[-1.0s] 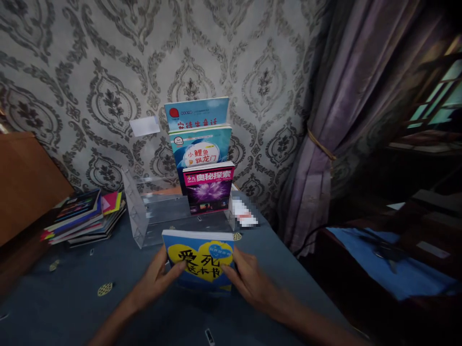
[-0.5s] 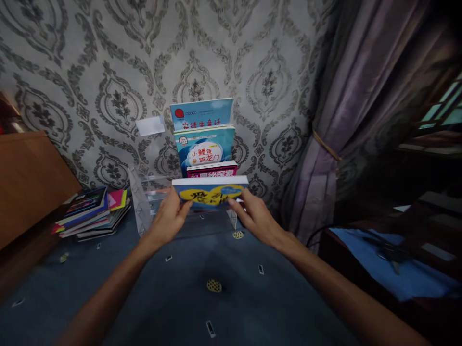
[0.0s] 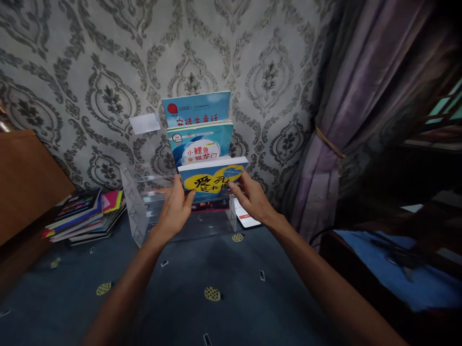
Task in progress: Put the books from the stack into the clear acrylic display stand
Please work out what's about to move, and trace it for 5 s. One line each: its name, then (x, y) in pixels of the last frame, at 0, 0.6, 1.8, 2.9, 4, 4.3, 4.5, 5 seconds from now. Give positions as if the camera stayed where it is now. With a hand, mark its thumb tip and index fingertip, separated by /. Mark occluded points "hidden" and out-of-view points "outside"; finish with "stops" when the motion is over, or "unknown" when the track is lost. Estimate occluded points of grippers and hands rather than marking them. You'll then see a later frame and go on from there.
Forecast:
left hand: (193, 190)/(192, 178) (193, 189)/(191, 184) (193, 193)/(187, 184) (192, 192)/(185, 178) (192, 193)/(185, 178) (192, 193)/(184, 178) (191, 193)/(184, 178) (191, 192)/(182, 172)

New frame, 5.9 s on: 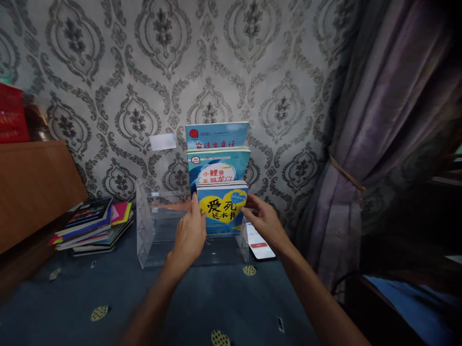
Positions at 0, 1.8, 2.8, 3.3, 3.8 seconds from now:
left hand: (202, 214)/(196, 192) (142, 208)/(152, 194) (198, 226)/(198, 220) (195, 223)/(195, 213) (193, 221)/(196, 207)
right hand: (241, 208)/(237, 194) (246, 230)/(247, 224) unknown

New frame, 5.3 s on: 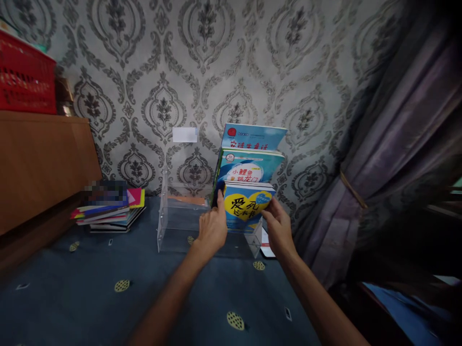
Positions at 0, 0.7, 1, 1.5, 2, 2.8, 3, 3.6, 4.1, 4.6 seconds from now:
dark glossy book with black back cover: (105, 193) (105, 193) (106, 195) (109, 198) (106, 205) (113, 276) (112, 278) (113, 303) (155, 325) (205, 329)
left hand: (216, 217)/(218, 191) (159, 222)/(165, 213) (123, 201)/(115, 194) (123, 211)/(114, 205) (103, 222)/(113, 207) (117, 267)/(119, 257) (117, 252)/(117, 240) (118, 284)/(130, 261) (157, 290)/(160, 269) (188, 281)/(193, 266)
right hand: (259, 209)/(260, 192) (261, 248)/(260, 233) (248, 274)/(240, 264) (244, 280)/(235, 276) (242, 282)/(235, 280) (241, 282)/(233, 279) (241, 282)/(232, 279) (243, 287)/(232, 281) (243, 288)/(231, 282) (239, 290)/(228, 280)

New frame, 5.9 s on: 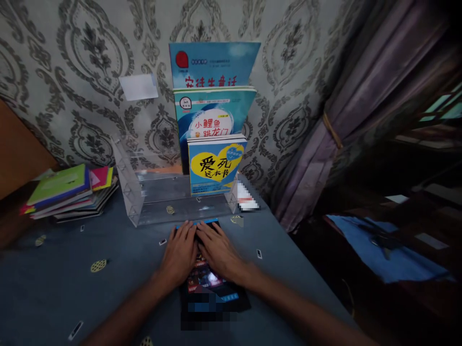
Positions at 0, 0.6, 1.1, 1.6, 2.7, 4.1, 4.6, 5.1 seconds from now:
dark glossy book with black back cover: (210, 269) (212, 271) (209, 260) (208, 258) (208, 266) stops
left hand: (192, 242)/(198, 227) (194, 241)/(200, 229) (197, 240)/(198, 226) (198, 241)/(198, 226) (193, 241)/(197, 228) (172, 234)/(182, 235) (186, 233)/(198, 230) (205, 229)/(218, 225)
right hand: (201, 245)/(190, 232) (206, 245)/(201, 228) (206, 243)/(202, 228) (206, 242)/(202, 227) (208, 242)/(202, 229) (218, 235)/(209, 222) (224, 230)/(214, 217) (226, 230)/(216, 212)

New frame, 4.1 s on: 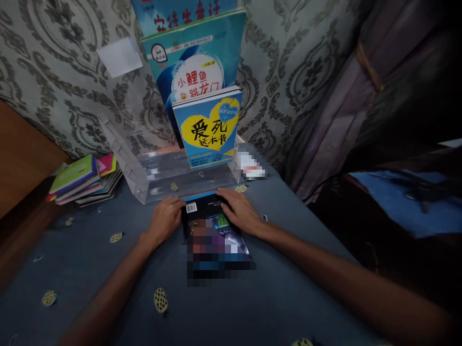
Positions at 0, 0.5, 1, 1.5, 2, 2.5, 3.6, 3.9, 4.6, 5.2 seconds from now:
left hand: (177, 208)/(188, 207) (190, 205)/(203, 202) (209, 200)/(222, 196) (210, 201)/(225, 195) (210, 201)/(227, 195) (211, 202)/(228, 196) (217, 222)/(235, 216) (222, 235)/(241, 227) (244, 287)/(247, 243) (242, 272)/(250, 245)
right hand: (222, 204)/(213, 194) (228, 200)/(217, 188) (230, 199)/(219, 183) (232, 199)/(221, 182) (230, 204)/(220, 188) (229, 221)/(222, 205) (238, 241)/(227, 226) (246, 256)/(233, 241) (251, 273)/(241, 262) (249, 258)/(247, 254)

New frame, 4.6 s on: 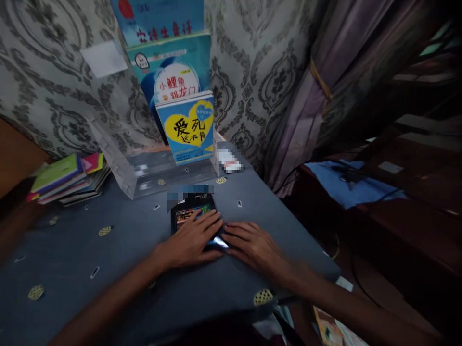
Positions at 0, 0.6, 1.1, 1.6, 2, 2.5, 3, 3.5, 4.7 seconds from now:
dark glossy book with black back cover: (196, 221) (193, 214) (193, 214) (192, 213) (192, 215) (191, 217) (195, 214) (192, 211) (203, 225)
left hand: (221, 256)/(224, 222) (220, 245)/(226, 223) (201, 263)/(214, 242) (169, 268)/(182, 253) (169, 265)/(182, 253) (175, 220)/(173, 205) (168, 208)/(164, 195) (170, 205)/(171, 195) (175, 213)/(179, 202)
right hand: (226, 246)/(219, 238) (225, 234)/(224, 232) (226, 235)/(218, 230) (189, 273)/(178, 251) (203, 267)/(191, 239) (206, 228)/(201, 209) (195, 202)/(194, 190) (199, 197)/(197, 183) (184, 216)/(173, 204)

